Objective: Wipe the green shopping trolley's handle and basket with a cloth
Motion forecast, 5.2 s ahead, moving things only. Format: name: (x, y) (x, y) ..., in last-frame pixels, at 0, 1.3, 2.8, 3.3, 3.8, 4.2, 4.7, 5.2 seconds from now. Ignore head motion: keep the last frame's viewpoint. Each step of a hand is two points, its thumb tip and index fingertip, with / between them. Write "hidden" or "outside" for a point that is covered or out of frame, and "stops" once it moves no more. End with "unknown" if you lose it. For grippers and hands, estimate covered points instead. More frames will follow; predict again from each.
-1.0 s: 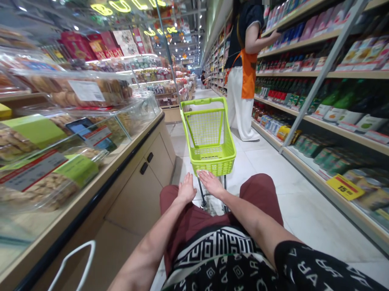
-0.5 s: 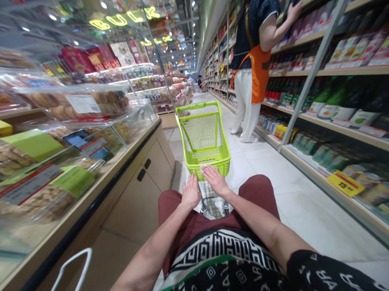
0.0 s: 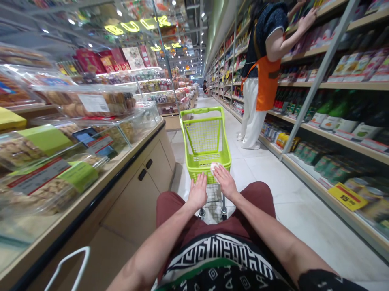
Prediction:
small white cloth: (214, 167) (217, 176) (205, 166) (208, 169) (222, 167) (211, 168) (213, 171) (211, 172)
left hand: (204, 194)/(206, 177) (206, 193)/(212, 179) (192, 180)/(198, 167) (194, 185)/(199, 169) (196, 184)/(199, 170) (212, 173)/(211, 159) (211, 173)/(214, 169) (209, 174)/(213, 168)
right hand: (219, 180)/(213, 173) (220, 185)/(215, 178) (208, 169)/(203, 164) (211, 171)/(205, 165) (229, 171)/(221, 163) (211, 178)/(209, 159) (224, 170)/(220, 162) (224, 170)/(221, 168)

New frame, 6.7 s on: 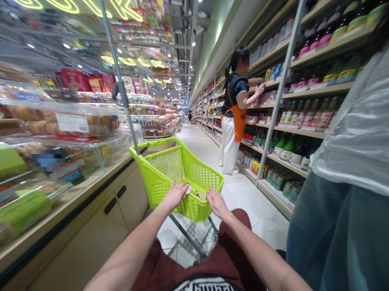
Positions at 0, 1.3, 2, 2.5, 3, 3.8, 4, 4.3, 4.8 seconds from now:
green shopping trolley: (181, 181) (176, 186) (177, 187) (180, 188) (178, 187) stops
small white cloth: (187, 190) (151, 175) (145, 172) (162, 177) (170, 180) (159, 176) (175, 182) (184, 182) (180, 175)
left hand: (185, 193)/(191, 189) (147, 179)/(155, 174) (143, 178)/(151, 172) (157, 182)/(165, 176) (166, 184)/(173, 178) (156, 179)/(162, 176) (173, 185)/(178, 181) (180, 189)/(182, 174) (181, 179)/(181, 175)
right hand: (209, 194)/(206, 201) (207, 194)/(204, 186) (210, 194)/(207, 183) (214, 193)/(210, 183) (214, 193)/(211, 183) (214, 194)/(211, 183) (202, 192)/(201, 182) (183, 183)/(184, 174) (180, 185)/(181, 174)

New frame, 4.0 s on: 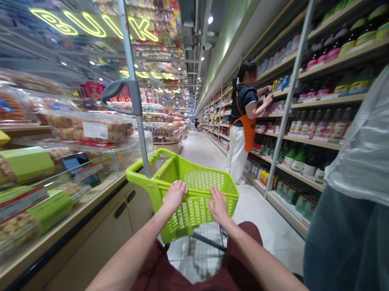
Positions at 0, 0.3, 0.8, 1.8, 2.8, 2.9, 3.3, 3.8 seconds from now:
small white cloth: (185, 188) (193, 190) (190, 182) (207, 189) (191, 185) (187, 184) (169, 179) (138, 117)
left hand: (183, 191)/(187, 187) (190, 197)/(192, 181) (192, 186)/(191, 182) (170, 193)/(168, 179) (163, 191)/(167, 178) (155, 187)/(156, 173) (155, 189)/(156, 174) (150, 182)/(150, 166)
right hand: (211, 200)/(209, 190) (192, 190)/(193, 181) (190, 192)/(191, 181) (211, 198)/(206, 189) (193, 190)/(187, 183) unknown

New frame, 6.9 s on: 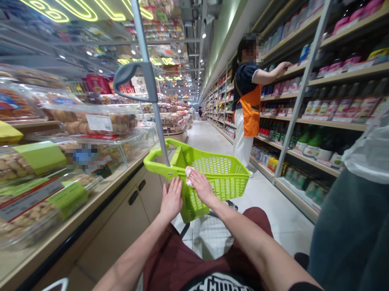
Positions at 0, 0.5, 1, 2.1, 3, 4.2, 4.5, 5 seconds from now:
small white cloth: (190, 175) (206, 171) (215, 185) (230, 193) (237, 175) (211, 174) (204, 190) (188, 173)
left hand: (179, 198)/(182, 181) (191, 198)/(195, 181) (205, 205)/(210, 191) (224, 200)/(228, 187) (223, 190)/(227, 178) (197, 191)/(203, 177) (191, 196)/(197, 182) (179, 192)/(184, 177)
right hand: (196, 184)/(189, 177) (212, 184)/(205, 176) (222, 194)/(215, 186) (236, 198)/(230, 191) (241, 184)/(236, 174) (217, 187)/(210, 177) (209, 198)/(201, 192) (193, 183)/(186, 175)

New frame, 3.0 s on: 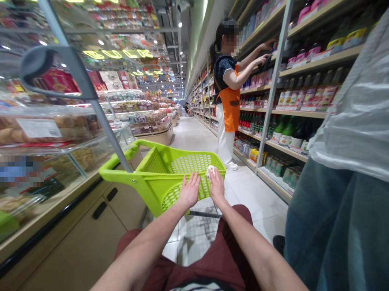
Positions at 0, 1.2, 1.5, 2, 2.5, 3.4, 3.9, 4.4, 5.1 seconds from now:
green shopping trolley: (173, 179) (170, 179) (171, 178) (170, 181) (167, 181) (164, 184) (166, 185) (168, 182) (164, 183)
small white cloth: (210, 172) (181, 176) (177, 192) (155, 177) (137, 180) (129, 173) (164, 171) (132, 133) (131, 155)
left hand: (195, 191)/(200, 177) (166, 196)/(173, 180) (159, 202)/(167, 186) (143, 200)/(149, 182) (123, 205)/(127, 185) (114, 189)/(111, 170) (123, 184)/(121, 169) (131, 186)/(134, 169) (125, 176)/(118, 158)
right hand: (215, 181)/(210, 171) (188, 188)/(180, 179) (182, 201)/(174, 194) (160, 188)/(152, 180) (147, 190)/(138, 181) (137, 180)/(127, 172) (171, 177)/(164, 170) (141, 145)/(134, 133) (142, 164)/(130, 161)

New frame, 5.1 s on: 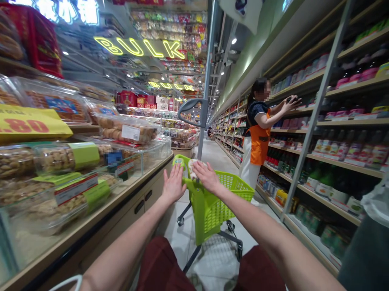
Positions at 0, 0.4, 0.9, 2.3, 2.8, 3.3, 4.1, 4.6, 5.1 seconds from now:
green shopping trolley: (213, 198) (214, 196) (215, 194) (212, 194) (204, 192) stops
small white cloth: (193, 167) (194, 161) (201, 139) (217, 179) (225, 177) (224, 178) (204, 174) (209, 173) (217, 174)
left hand: (184, 183)/(183, 167) (189, 180)/(187, 164) (193, 177)/(192, 161) (211, 187)/(208, 180) (210, 188)/(208, 177) (204, 185)/(200, 173) (197, 187)/(197, 173) (196, 190)/(197, 175) (194, 191)/(195, 175)
right hand: (199, 176)/(191, 171) (200, 168)/(192, 164) (209, 147)/(200, 142) (221, 186)/(215, 180) (232, 180)/(224, 174) (227, 184)/(221, 175) (209, 183)/(202, 175) (213, 182)/(206, 174) (220, 183)/(213, 175)

